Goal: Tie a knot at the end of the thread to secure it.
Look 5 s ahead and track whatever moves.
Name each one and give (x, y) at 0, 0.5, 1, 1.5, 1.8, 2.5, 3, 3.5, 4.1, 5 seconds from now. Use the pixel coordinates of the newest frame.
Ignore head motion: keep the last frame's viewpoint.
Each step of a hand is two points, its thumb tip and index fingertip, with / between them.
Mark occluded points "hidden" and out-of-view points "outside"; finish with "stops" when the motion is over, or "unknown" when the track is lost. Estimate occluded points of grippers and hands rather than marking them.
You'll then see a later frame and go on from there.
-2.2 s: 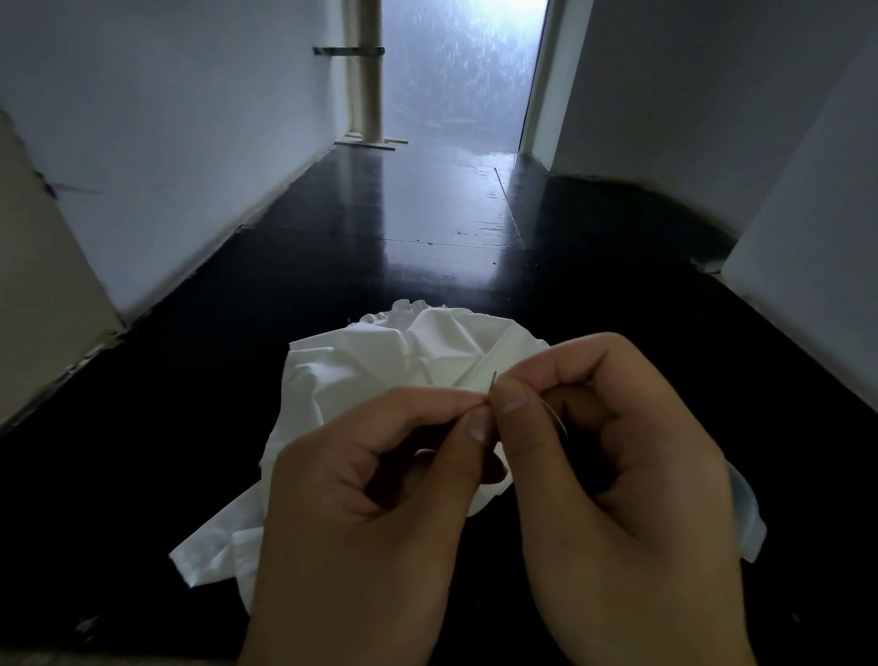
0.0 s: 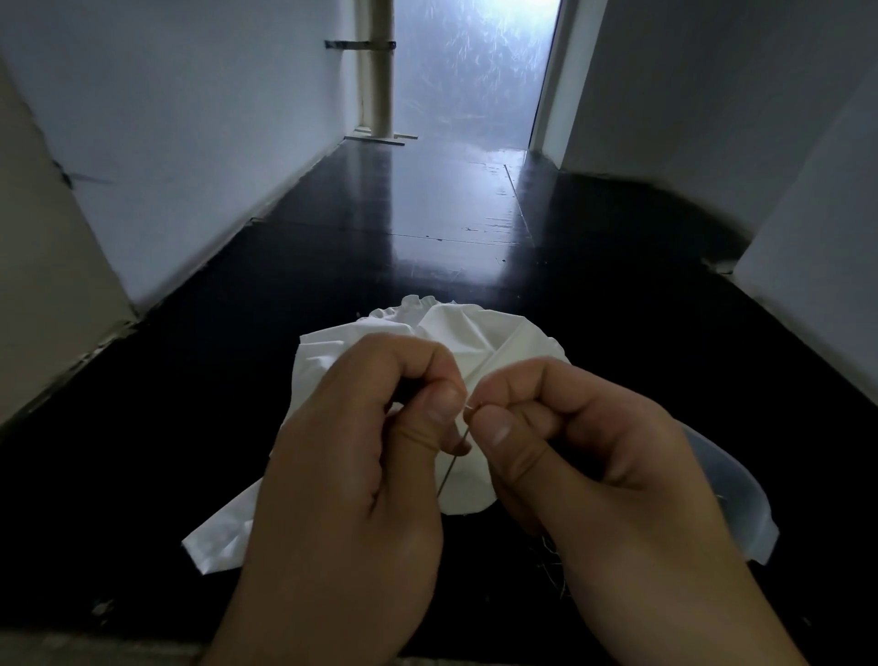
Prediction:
thin metal sewing needle: (453, 464) (448, 477) (440, 489) (469, 475) (495, 447) (477, 478) (459, 523) hidden hidden hidden
white sewing thread: (469, 409) (456, 418) (482, 454) (486, 411) (516, 398) (469, 405) (430, 429) (435, 495) (403, 495) (389, 488)
left hand: (455, 379)/(463, 375) (433, 364)/(438, 369) (431, 353)/(424, 380) (377, 349)/(413, 367) (418, 399)/(395, 519) (484, 431)/(494, 404) (385, 381)/(406, 387) (342, 364)/(362, 376) (352, 376)/(367, 395) (268, 338)/(280, 352)
right hand: (464, 416)/(457, 422) (450, 445)/(446, 443) (442, 473)/(444, 477) (476, 433)/(489, 456) (513, 398)/(517, 420) (473, 426)/(485, 454) (455, 467)/(462, 485) (437, 514)/(446, 518) (417, 505)/(427, 526) (473, 562)/(468, 543)

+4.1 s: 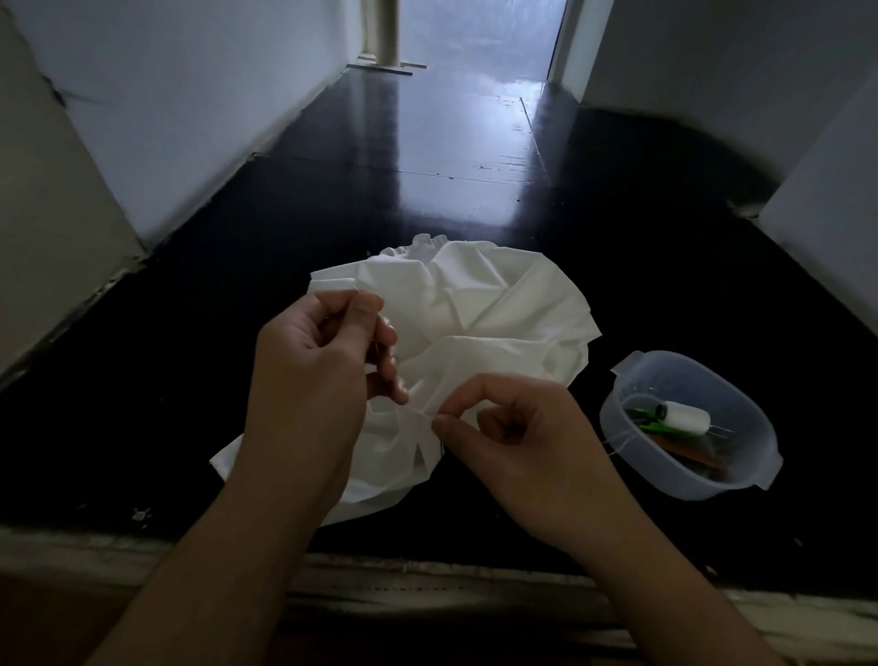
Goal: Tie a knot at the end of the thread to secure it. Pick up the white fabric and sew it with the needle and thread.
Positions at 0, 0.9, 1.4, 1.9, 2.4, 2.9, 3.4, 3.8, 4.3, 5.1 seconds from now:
white sewing thread: (424, 413) (410, 407) (503, 445) (518, 398) (542, 436) (530, 408) (537, 394) (541, 393) (545, 391) (554, 388)
left hand: (372, 298)/(387, 317) (286, 255)/(299, 270) (425, 287)/(434, 301) (512, 345)/(521, 360) (526, 393)/(530, 407) (520, 402)/(515, 389) (547, 425)/(540, 440) (503, 428)/(493, 448) (482, 431)/(479, 443) (450, 448)/(441, 467)
right hand: (438, 422)/(448, 441) (489, 479)/(483, 463) (524, 427)/(513, 438) (528, 382)/(528, 362) (544, 343)/(550, 369) (558, 345)/(558, 364) (552, 349)/(551, 365) (589, 333)/(587, 350) (606, 341)/(601, 358) (632, 337)/(620, 350)

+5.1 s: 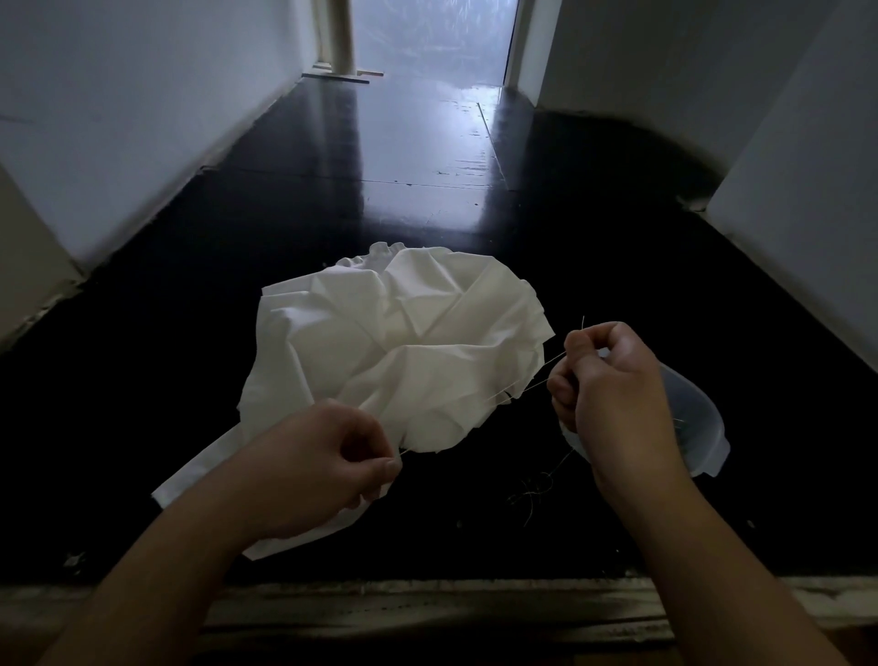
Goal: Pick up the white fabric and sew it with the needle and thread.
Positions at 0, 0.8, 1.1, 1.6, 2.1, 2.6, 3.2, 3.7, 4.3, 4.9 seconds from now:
white sewing thread: (501, 393) (525, 372) (526, 388) (475, 502) (485, 439) (460, 455) (472, 449) (435, 434) (456, 462) (438, 473)
left hand: (399, 461)/(391, 481) (376, 463)/(366, 474) (363, 464)/(358, 470) (312, 524)/(307, 538) (253, 413)/(268, 421) (342, 431)/(345, 423) (445, 446)/(470, 442) (351, 393)/(376, 403) (429, 469)/(443, 543) (326, 436)/(318, 419)
right hand: (574, 337)/(563, 350) (606, 315)/(591, 331) (616, 334)/(603, 352) (639, 460)/(624, 484) (630, 416)/(606, 432) (536, 401)/(524, 419) (491, 425)/(481, 437) (494, 426)/(486, 440) (481, 422)/(476, 437) (483, 417)/(479, 434)

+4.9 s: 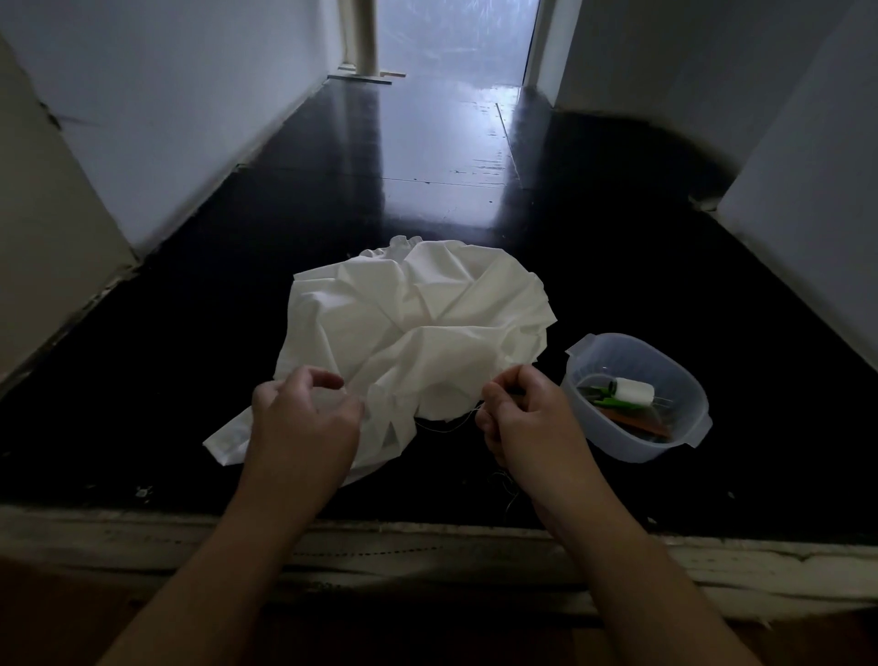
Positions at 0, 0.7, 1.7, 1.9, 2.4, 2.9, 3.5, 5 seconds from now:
white sewing thread: (446, 428) (446, 431) (456, 420) (451, 425) (447, 432) (456, 418) (457, 418) (473, 402)
left hand: (353, 393)/(346, 380) (388, 411)/(401, 425) (419, 415)/(436, 422) (402, 411)/(414, 416) (391, 397)/(392, 424) (457, 418)/(484, 436) (435, 408)/(447, 413) (464, 401)/(489, 416)
right hand: (486, 383)/(482, 397) (484, 390)/(480, 402) (480, 392)/(479, 407) (482, 390)/(480, 404) (484, 389)/(484, 402) (462, 406)/(464, 419) (470, 403)/(469, 420) (472, 401)/(476, 422)

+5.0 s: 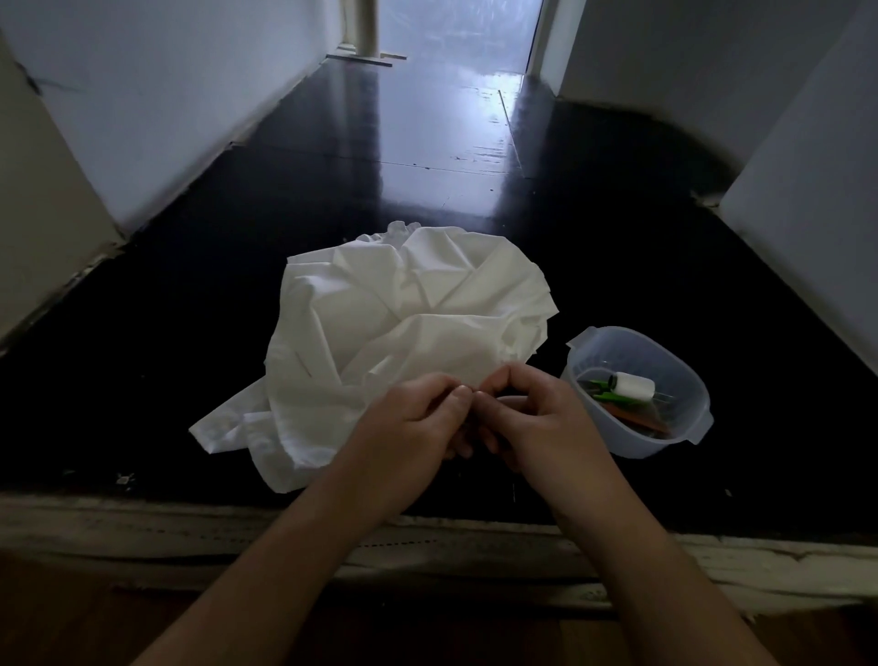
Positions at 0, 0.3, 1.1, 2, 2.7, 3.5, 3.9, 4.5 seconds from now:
white sewing thread: (473, 393) (469, 396) (470, 395) (471, 417) (484, 406) (487, 406) (487, 404) (487, 397)
left hand: (464, 391)/(490, 407) (462, 397)/(470, 419) (431, 394)/(434, 406) (427, 404)/(460, 353) (481, 411)/(482, 432) (477, 406)/(484, 422) (469, 409)/(473, 424) (464, 405)/(469, 420)
right hand: (472, 392)/(477, 414) (470, 393)/(471, 413) (511, 381)/(508, 390) (491, 387)/(492, 402) (491, 393)/(491, 408) (501, 396)/(495, 402) (509, 390)/(505, 400) (512, 390)/(507, 395)

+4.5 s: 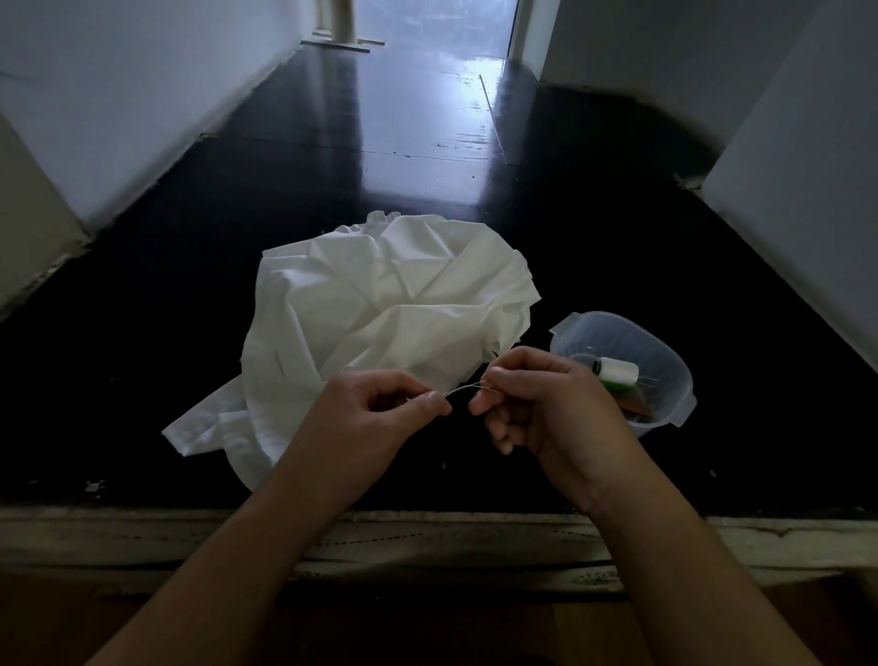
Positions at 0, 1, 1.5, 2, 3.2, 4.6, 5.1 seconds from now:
white sewing thread: (465, 387) (445, 393) (445, 401) (451, 400) (437, 380) (436, 409) (439, 410)
left hand: (441, 397)/(447, 412) (439, 394)/(447, 408) (428, 401)/(436, 418) (443, 401)/(453, 428) (428, 398)/(440, 422) (427, 416)/(435, 441) (435, 412)/(437, 438)
right hand: (491, 379)/(486, 384) (455, 409)/(435, 376) (464, 394)/(459, 418) (465, 395)/(457, 415) (476, 380)/(475, 363) (441, 418)/(439, 421) (441, 418)/(450, 423)

